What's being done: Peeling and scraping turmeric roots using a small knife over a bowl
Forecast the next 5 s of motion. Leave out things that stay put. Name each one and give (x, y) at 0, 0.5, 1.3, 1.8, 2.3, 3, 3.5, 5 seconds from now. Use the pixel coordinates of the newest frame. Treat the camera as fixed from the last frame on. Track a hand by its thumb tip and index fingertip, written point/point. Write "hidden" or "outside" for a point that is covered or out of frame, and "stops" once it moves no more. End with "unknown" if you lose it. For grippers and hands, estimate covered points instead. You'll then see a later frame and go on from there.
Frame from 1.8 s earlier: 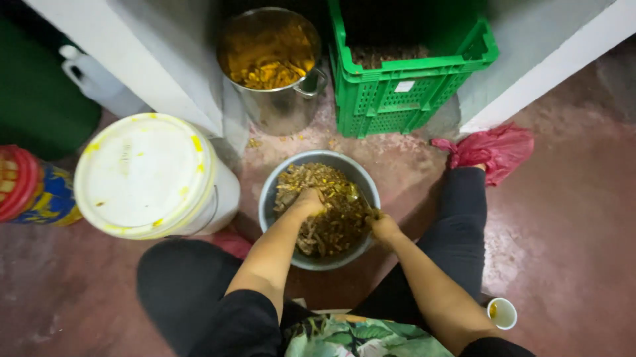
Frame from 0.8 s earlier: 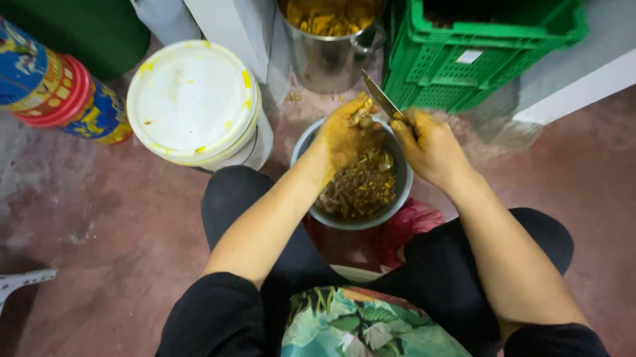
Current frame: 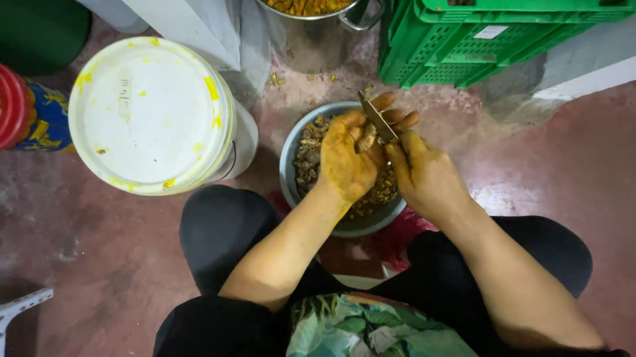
small knife: (381, 123) (369, 146) (389, 127) (386, 129) (371, 154) (373, 157) (387, 141) (382, 166)
turmeric root: (368, 137) (371, 126) (368, 132) (364, 128) (369, 124) (365, 120) (374, 126) (373, 126)
left hand: (360, 103)/(392, 96) (315, 93)/(391, 101) (308, 88)/(395, 98) (324, 94)/(401, 105) (308, 95)/(393, 103) (306, 95)/(388, 98) (314, 93)/(406, 102) (321, 99)/(405, 107)
right hand: (385, 148)/(395, 147) (379, 172)/(388, 161) (386, 149)/(401, 146) (386, 160)/(399, 152) (374, 184)/(387, 177) (378, 188)/(391, 181) (389, 177)/(406, 174) (395, 199)/(401, 189)

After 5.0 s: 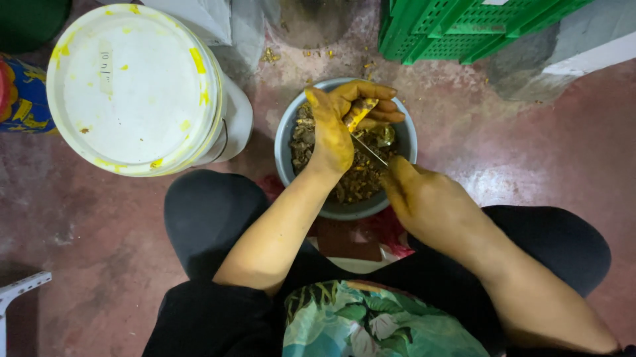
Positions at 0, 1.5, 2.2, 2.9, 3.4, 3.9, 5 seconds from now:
small knife: (374, 154) (399, 154) (380, 151) (393, 138) (389, 135) (393, 128) (399, 117)
left hand: (307, 86)/(392, 92) (343, 136)/(372, 48) (300, 76)/(393, 82) (291, 72)/(386, 86) (297, 73)/(381, 84) (297, 70)/(386, 81) (303, 78)/(388, 79)
right hand: (386, 186)/(393, 177) (417, 190)/(411, 184) (408, 185)/(402, 182) (401, 167)/(407, 170) (398, 160)/(404, 166) (392, 153)/(396, 152) (384, 149)/(411, 147)

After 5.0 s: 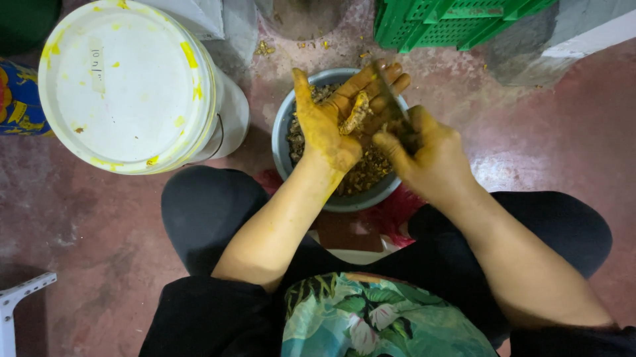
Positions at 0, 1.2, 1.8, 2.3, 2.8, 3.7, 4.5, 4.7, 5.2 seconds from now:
small knife: (394, 105) (376, 110) (376, 114) (356, 141) (369, 127) (379, 124) (381, 124) (372, 124) (360, 148)
turmeric root: (356, 113) (355, 111) (348, 109) (343, 107) (345, 107) (346, 105) (342, 99) (349, 102) (342, 104)
left hand: (295, 69)/(382, 66) (300, 77)/(377, 82) (297, 73)/(356, 92) (295, 72)/(344, 91) (294, 71)/(343, 94) (284, 71)/(361, 87) (270, 68)/(372, 62) (284, 70)/(380, 65) (279, 77)/(365, 82)
right hand: (380, 138)/(406, 136) (381, 138)/(397, 138) (381, 141)/(399, 142) (367, 165)/(380, 161) (376, 152)/(392, 154) (386, 148)/(401, 144) (390, 152)/(406, 157) (384, 153)/(399, 151) (367, 170)/(383, 169)

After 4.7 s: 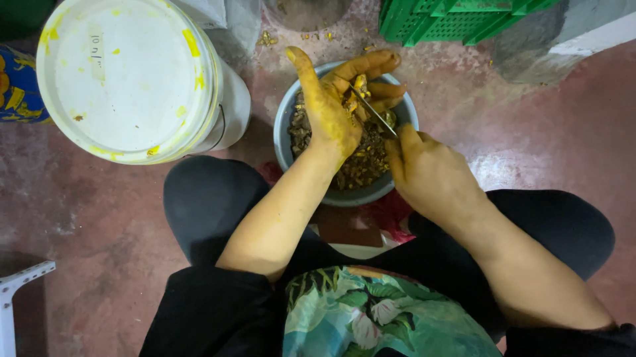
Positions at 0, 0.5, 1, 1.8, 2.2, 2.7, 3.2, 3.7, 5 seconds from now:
small knife: (379, 117) (366, 141) (362, 143) (376, 133) (377, 117) (365, 123) (409, 116) (447, 81) (415, 90)
turmeric root: (357, 93) (349, 95) (348, 96) (354, 95) (355, 102) (362, 101) (371, 87) (411, 105) (430, 74)
left hand: (291, 58)/(389, 56) (286, 65)/(373, 72) (285, 68)/(368, 73) (286, 67)/(380, 67) (295, 58)/(368, 77) (295, 52)/(364, 80) (365, 86)/(369, 61) (406, 69)/(421, 68) (410, 85)/(421, 80)
right hand: (390, 147)/(405, 145) (371, 163)/(388, 163) (372, 169)/(383, 168) (380, 161)/(396, 162) (380, 145)/(394, 153) (370, 147)/(380, 153) (408, 128)/(414, 120) (398, 123)/(422, 94) (422, 112)/(468, 48)

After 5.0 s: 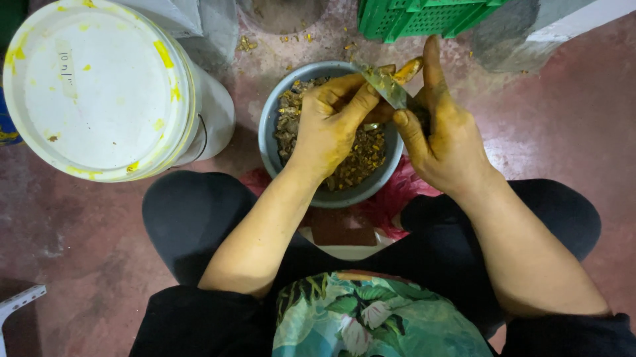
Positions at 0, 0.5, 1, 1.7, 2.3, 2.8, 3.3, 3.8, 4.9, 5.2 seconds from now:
small knife: (390, 91) (399, 67) (393, 81) (406, 65) (406, 71) (416, 62) (397, 84) (405, 76) (408, 62) (425, 66)
turmeric root: (401, 74) (393, 85) (399, 73) (399, 84) (399, 84) (401, 83) (394, 83) (390, 100) (399, 84) (403, 78)
left hand: (382, 87)/(394, 81) (383, 90)/(392, 75) (384, 92)/(392, 86) (390, 99)/(394, 79) (393, 98)/(396, 75) (396, 99)/(398, 79) (389, 100)/(387, 96) (395, 102)/(398, 87) (394, 101)/(401, 84) (394, 100)/(398, 79)
right hand: (398, 113)/(438, 46) (412, 95)/(425, 51) (405, 108)/(429, 48) (416, 96)/(425, 50) (414, 102)/(428, 48) (424, 97)/(421, 50) (406, 115)/(429, 52) (414, 106)/(427, 54) (417, 96)/(410, 57) (439, 85)/(433, 121)

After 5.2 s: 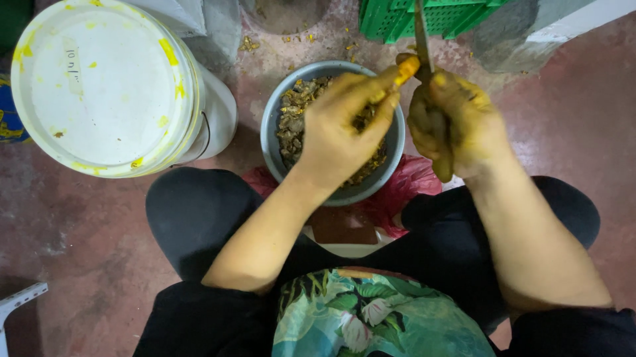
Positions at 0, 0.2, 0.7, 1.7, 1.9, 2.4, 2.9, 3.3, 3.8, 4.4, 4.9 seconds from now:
small knife: (424, 61) (438, 71) (396, 88) (398, 81) (408, 70) (424, 71) (442, 69) (380, 95) (382, 90) (397, 76) (379, 88)
turmeric root: (402, 73) (390, 71) (404, 77) (402, 77) (396, 82) (397, 83) (389, 84) (370, 80) (387, 75) (385, 93) (380, 90)
left hand: (394, 95)/(397, 74) (376, 84)/(385, 62) (378, 88)/(396, 74) (379, 90)/(393, 77) (379, 90)/(394, 70) (378, 85)/(394, 74) (386, 91)/(392, 73) (358, 68)/(378, 54) (375, 89)/(390, 62) (379, 94)/(391, 72) (375, 94)/(385, 79)
right hand: (438, 80)/(433, 116) (447, 90)/(416, 45) (408, 113)/(431, 48) (409, 108)/(424, 52) (417, 99)/(416, 56) (439, 87)/(400, 71) (401, 102)/(412, 96) (387, 125)/(393, 84) (392, 117)/(415, 46) (404, 103)/(414, 47) (394, 113)/(405, 54)

